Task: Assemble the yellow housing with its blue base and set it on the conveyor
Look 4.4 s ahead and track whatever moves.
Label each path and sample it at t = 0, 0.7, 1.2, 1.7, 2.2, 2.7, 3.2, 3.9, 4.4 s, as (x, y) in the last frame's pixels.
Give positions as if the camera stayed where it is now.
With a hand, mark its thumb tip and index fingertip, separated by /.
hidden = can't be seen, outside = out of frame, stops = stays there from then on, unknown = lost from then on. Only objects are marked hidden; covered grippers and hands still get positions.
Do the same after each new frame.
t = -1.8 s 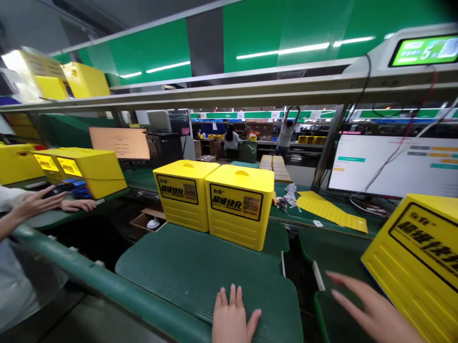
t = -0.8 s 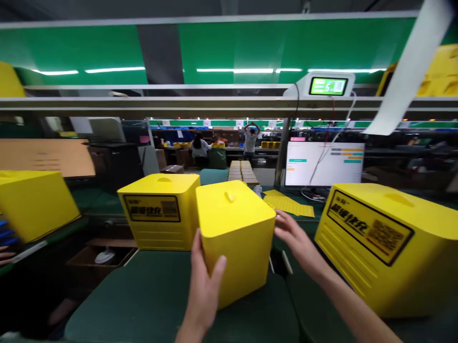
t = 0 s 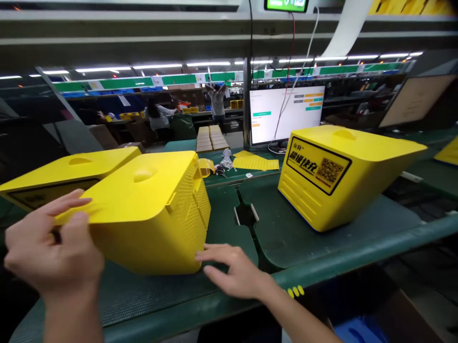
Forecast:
yellow plastic housing: (161, 217) (146, 214) (143, 219) (149, 226) (150, 225) (150, 225) (147, 226) (146, 225) hidden
small yellow oval sticker: (291, 293) (280, 295) (204, 215) hidden hidden hidden hidden hidden hidden
right hand: (207, 277)/(195, 270) (272, 282)/(269, 287) (208, 218)/(204, 218) (195, 203)/(194, 201) (195, 199)/(195, 198) (195, 201)/(193, 196) (184, 210)/(191, 194) (189, 212)/(192, 206) (200, 208)/(202, 200)

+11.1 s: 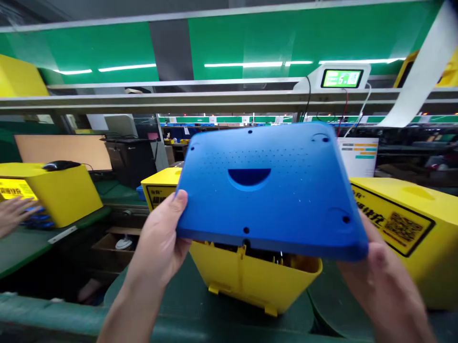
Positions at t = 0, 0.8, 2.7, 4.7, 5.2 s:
yellow plastic housing: (254, 276) (247, 271) (265, 235) (270, 216) (270, 216)
yellow plastic housing: (160, 191) (160, 191) (160, 191) hidden (200, 208)
blue plastic base: (265, 191) (252, 215) (203, 243) hidden hidden
small yellow oval sticker: hidden hidden hidden outside (282, 276)
left hand: (188, 192)/(192, 185) (204, 207)/(202, 198) (211, 200)/(217, 203) unknown
right hand: (364, 232)/(346, 196) (294, 241)/(311, 217) (343, 223)/(355, 208) outside (285, 280)/(282, 271)

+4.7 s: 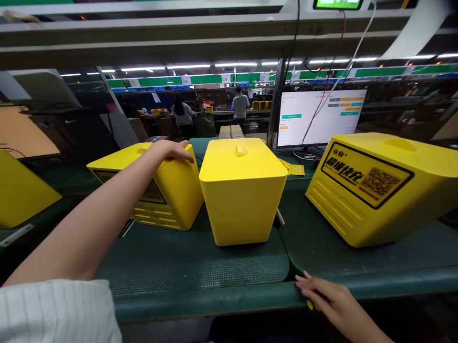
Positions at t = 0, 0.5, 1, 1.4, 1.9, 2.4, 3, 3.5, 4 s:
yellow plastic housing: hidden (159, 191) (153, 194) (132, 215) (126, 213) (127, 213) (142, 205) (138, 205) (131, 208)
small yellow oval sticker: (310, 304) (258, 248) hidden hidden hidden hidden hidden hidden hidden
right hand: (307, 295)/(302, 295) (261, 252)/(259, 242) (259, 254)/(249, 244) (249, 258)/(243, 251) (230, 254)/(220, 247) (224, 258)/(221, 259) (229, 253)/(225, 249) (229, 251)/(220, 245) (221, 262)/(200, 261)

